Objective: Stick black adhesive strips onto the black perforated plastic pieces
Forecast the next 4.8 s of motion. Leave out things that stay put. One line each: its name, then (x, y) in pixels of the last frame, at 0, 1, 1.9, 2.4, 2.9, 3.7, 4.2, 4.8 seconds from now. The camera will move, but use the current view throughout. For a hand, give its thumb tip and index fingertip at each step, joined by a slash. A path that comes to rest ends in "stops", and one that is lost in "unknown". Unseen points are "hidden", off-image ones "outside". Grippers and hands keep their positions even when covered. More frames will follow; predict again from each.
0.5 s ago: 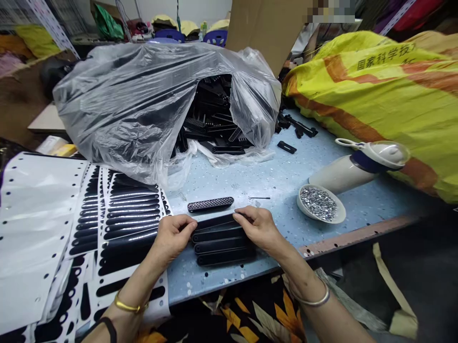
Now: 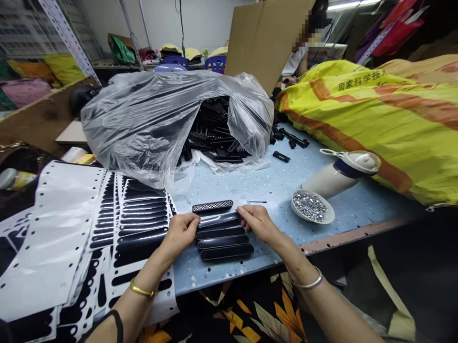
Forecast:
black adhesive strip: hidden hidden (133, 277) (133, 274) (159, 266) (207, 252) (210, 226) (213, 201)
white sheet of black adhesive strips: (143, 238) (144, 244) (152, 259) (155, 258) (146, 257) (139, 244) stops
left hand: (199, 218)/(201, 229) (104, 262)/(110, 255) (114, 287)/(117, 284) (120, 282)/(125, 283) (99, 276)/(107, 262) (185, 247)/(182, 244) (197, 228)/(194, 224) (194, 214)/(195, 204)
right hand: (237, 207)/(241, 222) (223, 220)/(224, 221) (138, 274)/(135, 272) (125, 267)/(138, 275) unknown

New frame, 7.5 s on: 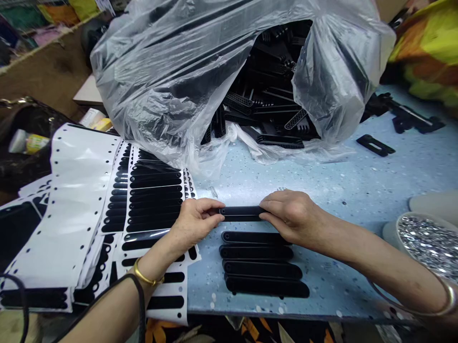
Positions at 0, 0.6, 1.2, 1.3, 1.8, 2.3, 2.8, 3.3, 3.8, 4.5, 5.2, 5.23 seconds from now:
black adhesive strip: (243, 211) (244, 213) (244, 211) (244, 211) (243, 213) (243, 213) (242, 213) (243, 213) (243, 213) (249, 216) (254, 223) (256, 226)
black perforated plastic piece: (243, 216) (243, 216) (243, 216) (243, 216) (243, 216) (243, 216) (242, 217) (245, 217) (245, 218) (251, 221) (255, 231) (258, 234)
left hand: (223, 216)/(227, 209) (224, 217)/(227, 208) (223, 218)/(227, 209) (224, 218)/(227, 209) (224, 218)/(227, 211) (224, 218)/(226, 211) (226, 210)/(226, 210) (226, 210)/(225, 211) (227, 210)/(226, 212) (227, 209)/(224, 213) (245, 220)/(236, 224) (244, 222)/(237, 225)
right hand: (262, 209)/(265, 219) (265, 212)/(266, 221) (266, 213)/(265, 220) (268, 213)/(265, 220) (264, 214)/(264, 224) (262, 215)/(262, 222) (263, 214)/(262, 222) (265, 217)/(256, 215) (270, 219)/(257, 216) (281, 208)/(284, 225) (272, 217)/(274, 233) (274, 219)/(275, 234)

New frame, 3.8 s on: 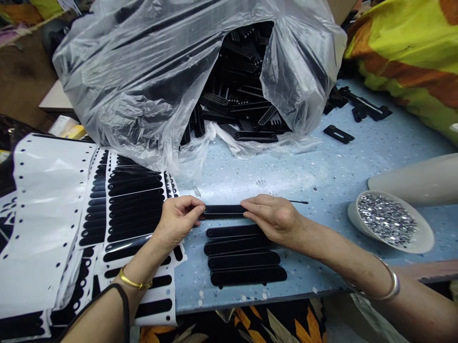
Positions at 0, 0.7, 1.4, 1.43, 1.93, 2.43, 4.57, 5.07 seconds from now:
black adhesive strip: (224, 209) (230, 210) (236, 217) (239, 220) hidden hidden hidden hidden
black perforated plastic piece: (224, 212) (230, 214) (236, 220) (239, 223) (235, 221) (247, 213) hidden hidden
strip-covered black plastic piece: (237, 232) (237, 232) (238, 235) (240, 238) (232, 242) (240, 226) hidden hidden
stack of strip-covered black plastic pieces: (243, 262) (243, 262) (242, 266) (244, 268) (233, 274) (244, 266) hidden hidden
white sheet of black adhesive strips: (135, 234) (135, 234) (135, 234) (135, 234) (135, 234) (139, 224) hidden hidden
left hand: (208, 208)/(208, 209) (208, 207)/(206, 211) (227, 215)/(220, 220) (227, 217)/(221, 221) (245, 333)/(238, 342) (151, 225)/(150, 201) unknown
right hand: (248, 211)/(237, 209) (258, 200)/(263, 216) (252, 209)/(256, 224) (254, 211)/(257, 225) (228, 259)/(235, 214) (237, 253)/(241, 211) unknown

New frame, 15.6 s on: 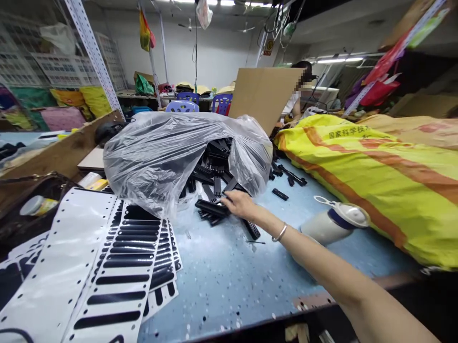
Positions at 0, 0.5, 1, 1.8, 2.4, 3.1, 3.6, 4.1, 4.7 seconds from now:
white sheet of black adhesive strips: (125, 272) (125, 272) (125, 272) (125, 272) (125, 272) (125, 272) (121, 282) (100, 235) (102, 240)
thin black stick: (256, 242) (255, 246) (269, 259) stops
black perforated plastic piece: (210, 208) (199, 232) (206, 240) (213, 262) (212, 264) (215, 265) (210, 259) (217, 259) (209, 281)
black perforated plastic piece: (250, 226) (250, 226) (250, 220) (226, 250) (226, 250) (225, 248) (211, 251) (218, 253) (212, 271)
right hand: (225, 202)/(227, 201) (263, 258)/(257, 257) (254, 227)/(257, 228) (224, 275)/(223, 266) (228, 270)/(226, 278) (231, 265)/(232, 252) (217, 262)/(214, 245) (223, 262)/(223, 249) (220, 278)/(223, 286)

